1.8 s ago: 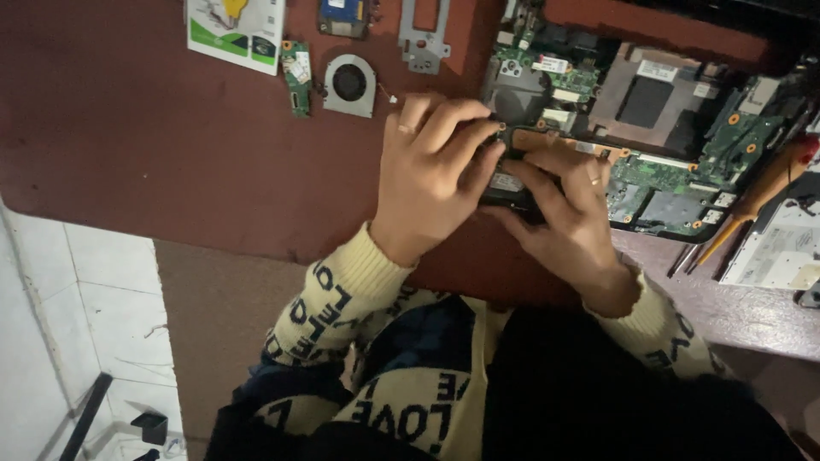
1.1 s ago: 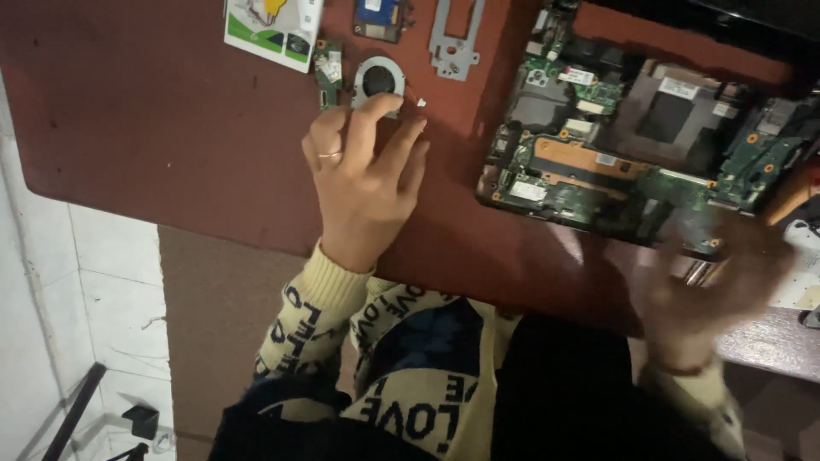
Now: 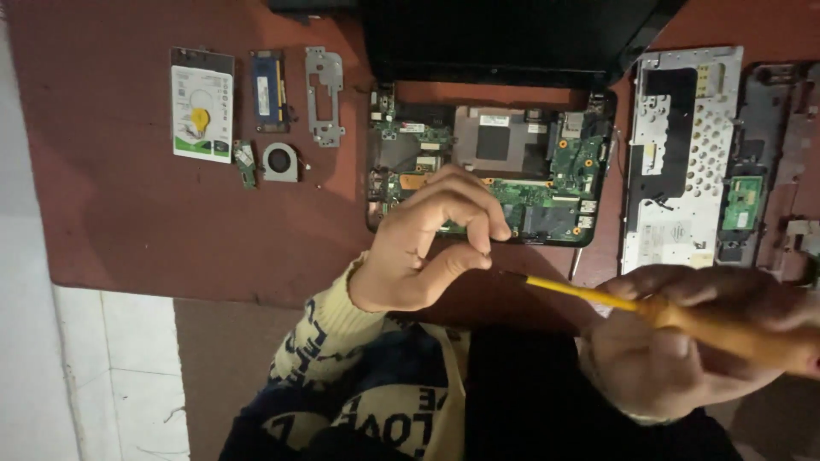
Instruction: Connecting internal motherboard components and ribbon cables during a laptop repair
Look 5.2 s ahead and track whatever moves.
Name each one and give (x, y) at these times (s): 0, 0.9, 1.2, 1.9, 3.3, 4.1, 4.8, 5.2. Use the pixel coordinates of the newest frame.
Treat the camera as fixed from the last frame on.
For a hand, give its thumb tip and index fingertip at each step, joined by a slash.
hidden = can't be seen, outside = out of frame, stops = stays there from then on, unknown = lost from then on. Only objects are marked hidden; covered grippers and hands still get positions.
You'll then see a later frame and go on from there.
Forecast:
yellow screwdriver with red cap: (679, 320) (614, 389) (615, 392) (592, 293) hidden (429, 200) (435, 201) (439, 202)
tiny screw: (493, 268) (480, 257) (483, 251) hidden hidden hidden hidden hidden
left hand: (491, 246)/(482, 248) (478, 248)/(483, 250) (485, 246)/(478, 246) (479, 247)/(470, 217) (412, 211)/(399, 153) (396, 233)/(428, 172) (424, 243)/(452, 228) (436, 230)/(435, 227)
right hand: (681, 309)/(785, 297) (617, 364)/(700, 376) (620, 360)/(707, 370) (606, 282)/(745, 316) (426, 233)/(396, 200) (405, 247)/(388, 226) (411, 274)/(392, 264) (413, 269)/(392, 242)

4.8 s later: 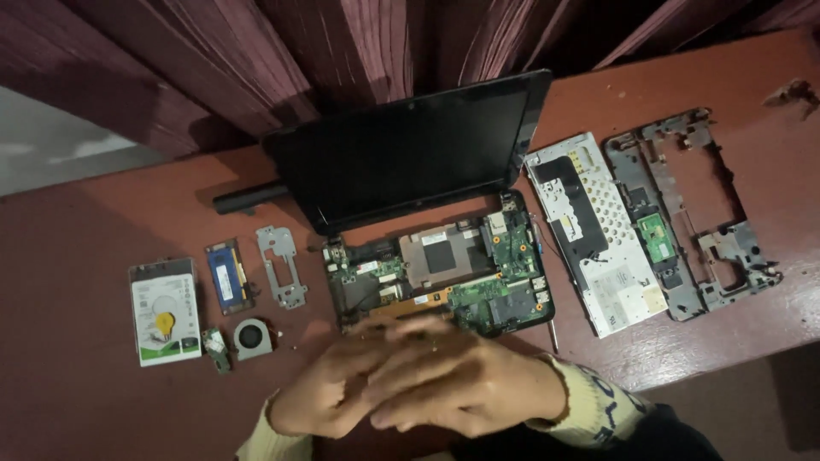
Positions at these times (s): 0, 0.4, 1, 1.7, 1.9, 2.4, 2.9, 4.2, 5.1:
yellow screwdriver with red cap: (393, 365) (400, 365) (403, 381) (398, 364) (393, 366) (394, 378) hidden (427, 342) (454, 317)
left hand: (400, 386)/(421, 360) (408, 366)/(406, 362) (413, 382)/(408, 356) (382, 378)/(413, 333) (408, 379)/(404, 348) (387, 409)/(405, 358) (380, 357)/(415, 348) (323, 363)/(297, 336) (264, 341)/(283, 349)
right hand: (396, 425)/(375, 423) (397, 419)/(370, 400) (385, 426)/(401, 388) (397, 400)/(379, 395) (384, 413)/(374, 399) (397, 421)/(389, 390) (412, 417)/(373, 413) (418, 360)/(424, 337) (455, 317)/(488, 288)

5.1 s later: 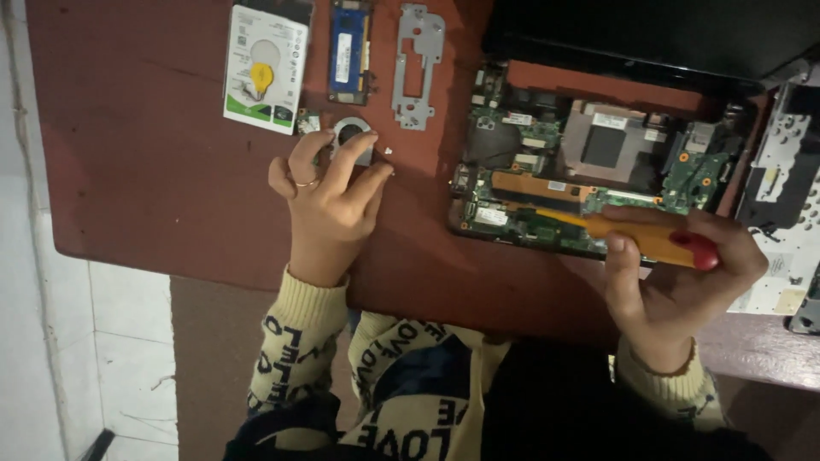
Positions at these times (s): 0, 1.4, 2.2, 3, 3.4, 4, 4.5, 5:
yellow screwdriver with red cap: (621, 234) (713, 307) (542, 226) (501, 225) (497, 238) (503, 244) (498, 231) (506, 241)
left hand: (368, 159)/(383, 178) (574, 242)/(574, 226) (469, 173)/(466, 163) (470, 156)/(457, 158) (444, 192)/(491, 181) (478, 243)/(529, 213) (483, 236)/(514, 225) (498, 230)/(521, 222)
right hand: (624, 235)/(701, 222) (705, 305)/outside (524, 224)/(572, 230) (501, 254)/(509, 228) (488, 251)/(534, 237) (507, 280)/(521, 243) (539, 280)/(480, 238) (473, 283)/(523, 211)

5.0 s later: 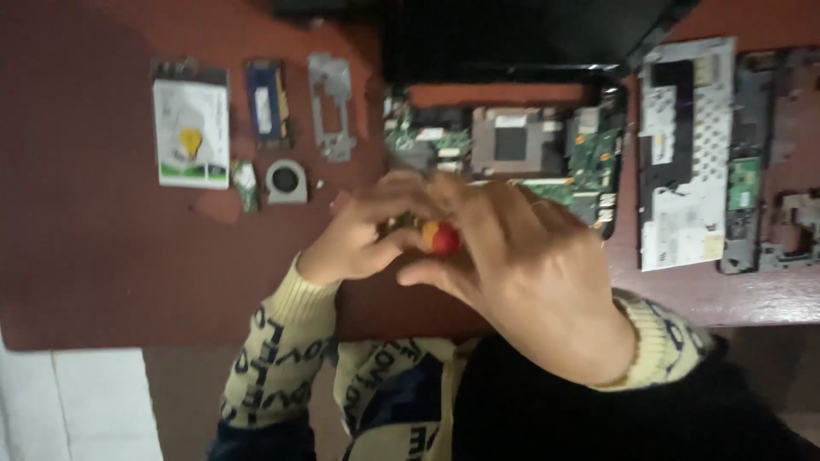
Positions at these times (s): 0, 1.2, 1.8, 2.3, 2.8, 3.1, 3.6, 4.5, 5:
yellow screwdriver with red cap: (434, 237) (447, 238) (439, 286) (444, 258) (441, 241) (460, 219) (555, 189) (662, 232) (722, 282)
left hand: (428, 230)/(451, 220) (454, 213)/(473, 197) (443, 276)/(460, 238) (429, 236)/(452, 237) (240, 162)/(262, 133) (322, 214)/(313, 194) (320, 200)/(329, 197) (456, 202)/(473, 208) (549, 193)/(566, 195)
right hand: (405, 277)/(436, 205) (441, 271)/(426, 251) (427, 299)/(429, 274) (440, 270)/(416, 272) (432, 250)/(422, 259) (440, 237)/(453, 216) (543, 182)/(598, 161) (671, 224)/(773, 212) (712, 259)/outside

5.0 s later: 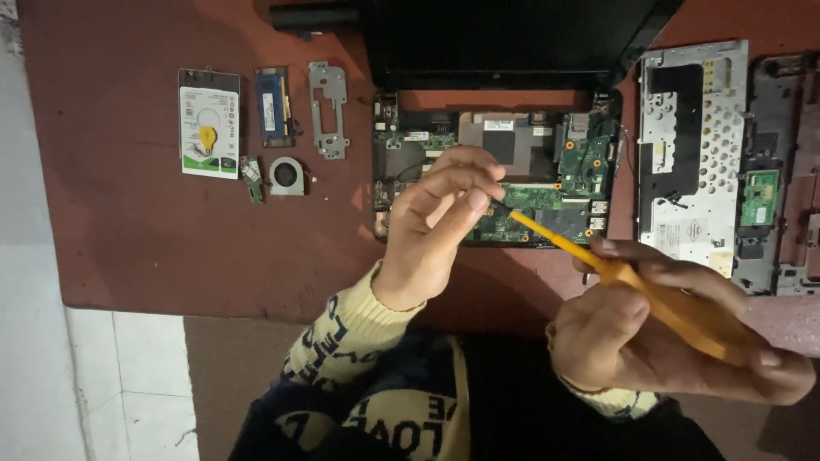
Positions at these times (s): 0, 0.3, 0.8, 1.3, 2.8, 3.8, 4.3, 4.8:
yellow screwdriver with red cap: (641, 292) (647, 295) (669, 282) (570, 230) hidden (535, 222) (541, 236) (522, 221)
left hand: (481, 196)/(498, 198) (494, 195)/(513, 198) (508, 196)/(505, 145) (481, 199)/(479, 191) (498, 276)/(524, 198) (520, 256)/(533, 174) (511, 218)/(513, 203) (374, 196)/(371, 174)
right hand: (643, 269)/(758, 343) (655, 292)/(800, 388) (659, 269)/(814, 368) (553, 223)/(605, 222) (536, 274)/(516, 255) (500, 226)/(543, 212) (538, 257)/(520, 206) (508, 244)/(522, 218)

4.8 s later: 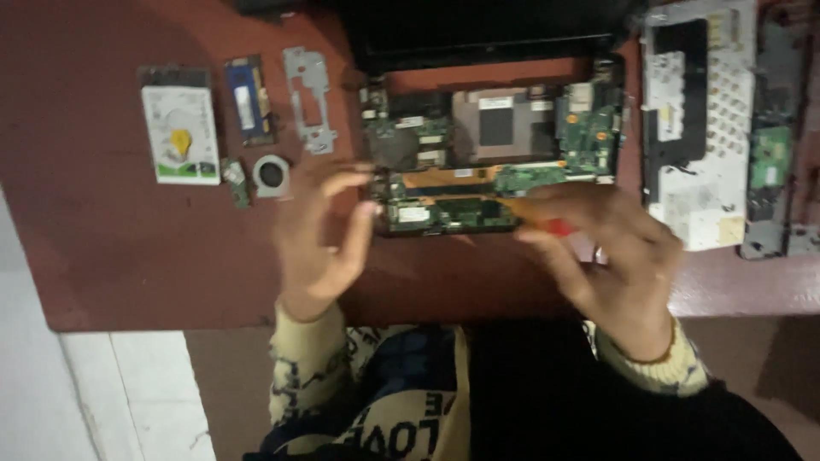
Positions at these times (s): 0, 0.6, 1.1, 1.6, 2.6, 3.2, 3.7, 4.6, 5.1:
yellow screwdriver with red cap: (533, 214) (571, 211) (584, 189) (569, 208) (591, 257) (582, 245) (576, 223) (439, 218) (470, 217)
left hand: (370, 198)/(365, 175) (294, 190)/(302, 198) (296, 190)/(303, 202) (358, 214)/(368, 211) (400, 216)/(418, 210) (398, 209)/(409, 199) (407, 200)/(385, 147) (423, 200)/(419, 175) (457, 212)/(478, 202)
right hand: (519, 239)/(533, 211) (568, 200)/(626, 182) (592, 186)/(642, 174) (599, 196)/(665, 162) (615, 264)/(744, 288) (644, 264)/(705, 245) (583, 213)/(693, 233) (469, 232)/(441, 208) (464, 263)/(454, 171)

